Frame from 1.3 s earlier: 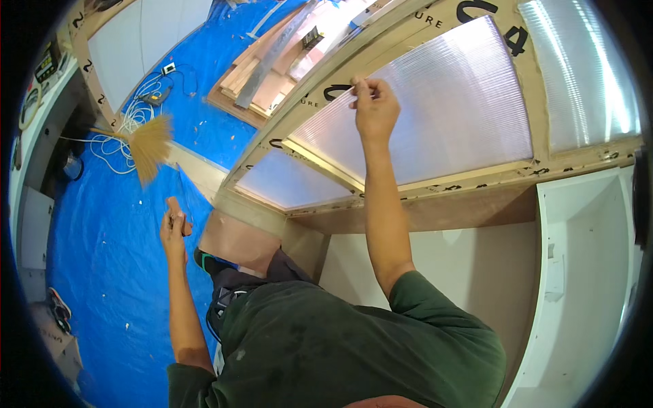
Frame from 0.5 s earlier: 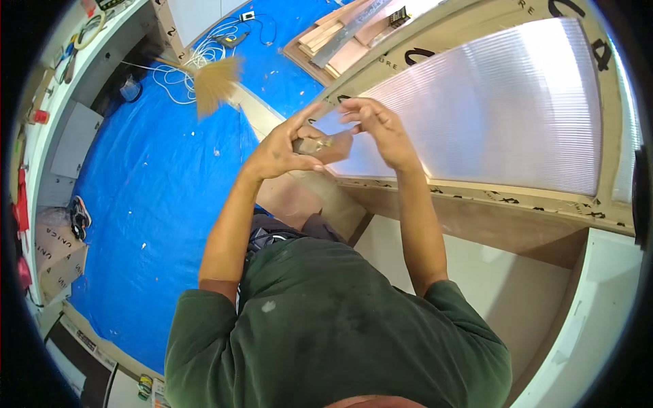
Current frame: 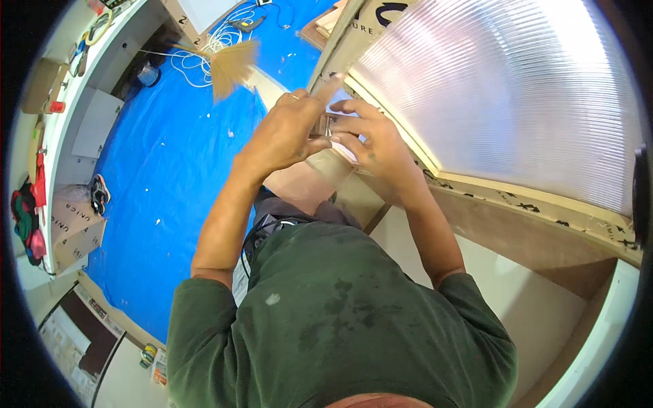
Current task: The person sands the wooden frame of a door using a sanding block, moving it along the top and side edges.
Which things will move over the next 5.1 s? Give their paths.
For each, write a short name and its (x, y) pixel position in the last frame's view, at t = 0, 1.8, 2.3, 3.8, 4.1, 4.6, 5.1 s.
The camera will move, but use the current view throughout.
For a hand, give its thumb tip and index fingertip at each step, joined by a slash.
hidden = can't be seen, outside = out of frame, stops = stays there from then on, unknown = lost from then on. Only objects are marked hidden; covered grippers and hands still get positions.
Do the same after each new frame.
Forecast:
small wooden hand plane (block with yellow label): (323, 110) (342, 71) (356, 48) hidden hidden (277, 71) (233, 128)
left hand: (327, 143)/(338, 74) (354, 77)/(335, 59) (370, 58)/(347, 33) unknown
right hand: (339, 141)/(335, 126) (372, 210)/(372, 207) (380, 209)/(380, 205) (370, 205)/(371, 204) (366, 206)/(367, 205) (410, 104)/(410, 101) outside/(444, 4)

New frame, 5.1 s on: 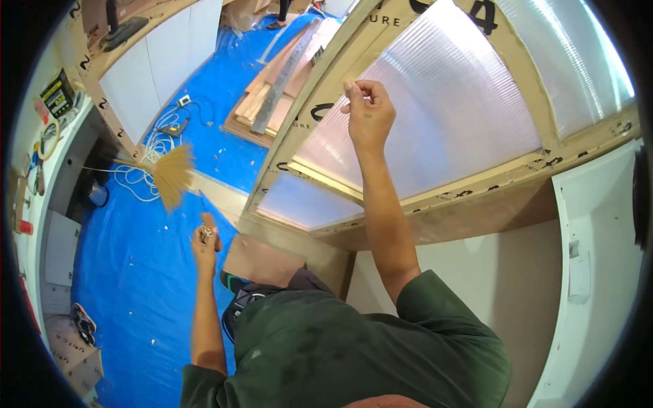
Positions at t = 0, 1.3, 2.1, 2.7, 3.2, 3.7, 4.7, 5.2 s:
small wooden hand plane (block with yellow label): (209, 233) (450, 4) (488, 55) (533, 131) (530, 124) (437, 10) (514, 95) (540, 148)
left hand: (216, 230)/(212, 230) (421, 7)/outside (461, 48)/(510, 53) (520, 127)/(547, 130) (513, 118)/(550, 121) (412, 13)/outside (493, 91)/(534, 96) (530, 142)/(550, 141)
right hand: (348, 84)/(352, 88) (479, 71)/(496, 67) (530, 139)/(538, 142) (519, 164)/(526, 163) (521, 163)/(528, 162) (529, 141)/(536, 143) (532, 143)/(536, 144) (542, 169)/(549, 160)

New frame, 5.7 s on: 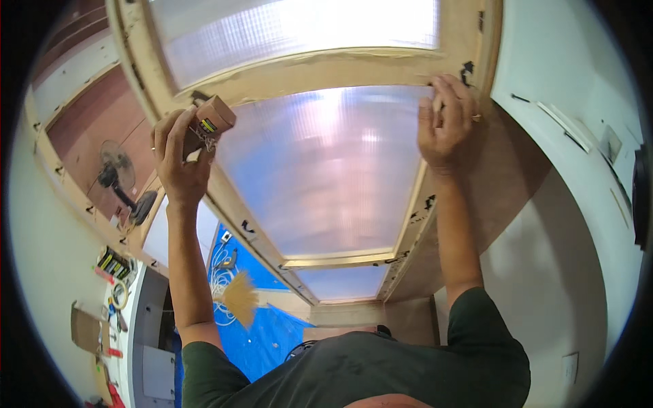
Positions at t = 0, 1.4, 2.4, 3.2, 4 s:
small wooden hand plane (block with yellow label): (203, 130) (335, 97) (429, 58) (423, 91) (442, 135)
left hand: (215, 137)/(198, 107) (319, 114)/(340, 73) (418, 65)/(446, 48) (404, 100)/(434, 76) (434, 128)/(447, 131)
right hand: (426, 95)/(434, 78) (423, 93)/(429, 88) (483, 119)/(489, 104) (440, 123)/(464, 101) (422, 150)/(453, 139)

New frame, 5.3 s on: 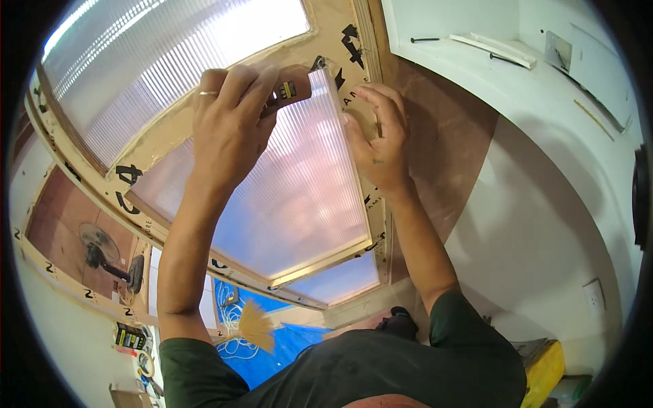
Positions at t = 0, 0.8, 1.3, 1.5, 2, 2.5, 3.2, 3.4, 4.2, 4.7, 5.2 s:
small wooden hand plane (block with yellow label): (279, 92) (343, 75) (358, 107) (363, 128) (374, 195) (165, 219) (147, 179) (165, 160) (260, 107) (319, 75) (347, 99)
left hand: (266, 109)/(276, 70) (328, 77)/(350, 63) (351, 104)/(366, 101) (352, 123)/(362, 124) (361, 199)/(371, 195) (182, 217)/(152, 211) (156, 184)/(135, 164) (170, 171)/(152, 145) (251, 124)/(253, 88) (304, 84)/(313, 60) (333, 87)/(343, 85)
right hand: (347, 117)/(357, 90) (329, 95)/(362, 62) (339, 125)/(372, 104) (342, 144)/(374, 126) (355, 203)/(373, 193) (355, 132)/(364, 109) (342, 76)/(341, 65) (341, 78)/(340, 68) (317, 109)/(324, 81) (338, 104)/(358, 69) (334, 118)/(363, 87)

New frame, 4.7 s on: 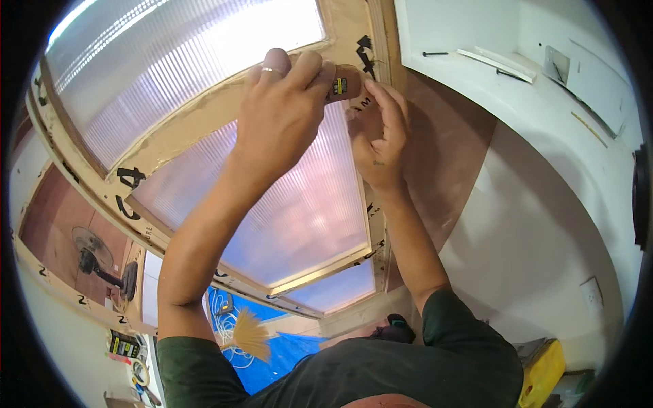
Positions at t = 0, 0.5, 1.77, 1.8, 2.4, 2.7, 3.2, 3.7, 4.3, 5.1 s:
small wooden hand plane (block with yellow label): (333, 85) (357, 110) (382, 221) (382, 223) (349, 146) (243, 110) (162, 175) (183, 157) (265, 114) (349, 92)
left hand: (317, 93)/(327, 70) (345, 97)/(354, 96) (371, 220)/(375, 217) (373, 223)/(376, 219) (332, 155)/(349, 148) (236, 124)/(225, 88) (169, 181)/(147, 161) (189, 165)/(173, 137) (256, 131)/(261, 95) (341, 84)/(348, 83)
right hand: (348, 114)/(369, 81) (342, 128)/(372, 99) (361, 225)/(380, 213) (362, 226)/(380, 214) (343, 173)/(371, 143) (307, 91)/(320, 36) (341, 111)/(347, 78) (339, 104)/(339, 73) (339, 101)/(333, 76) (333, 113)/(362, 71)

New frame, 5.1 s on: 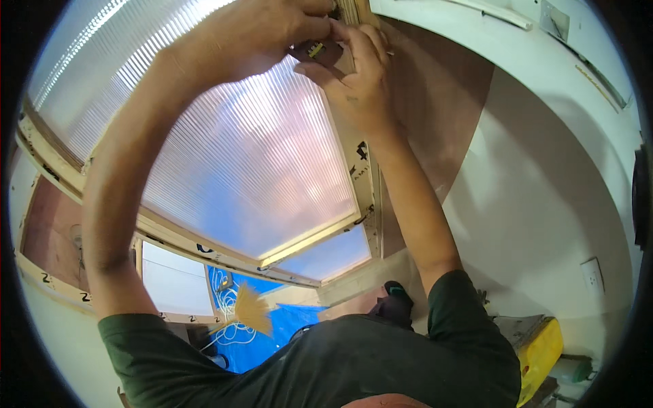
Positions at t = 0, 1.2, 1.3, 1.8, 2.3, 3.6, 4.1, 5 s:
small wooden hand plane (block with yellow label): (315, 46) (374, 163) (375, 175) (370, 215) (316, 253) (371, 292) (397, 296) (389, 374)
left hand: (305, 39)/(314, 37) (353, 168)/(364, 156) (356, 176)/(370, 165) (357, 226)/(367, 217) (307, 259)/(321, 244) (362, 300)/(366, 292) (286, 266)/(287, 268) (377, 359)/(379, 356)
right hand: (300, 71)/(328, 22) (347, 175)/(368, 155) (350, 182)/(372, 161) (367, 221)/(381, 196) (320, 250)/(320, 223) (370, 307)/(365, 276) (400, 308)/(409, 272) (387, 383)/(409, 358)

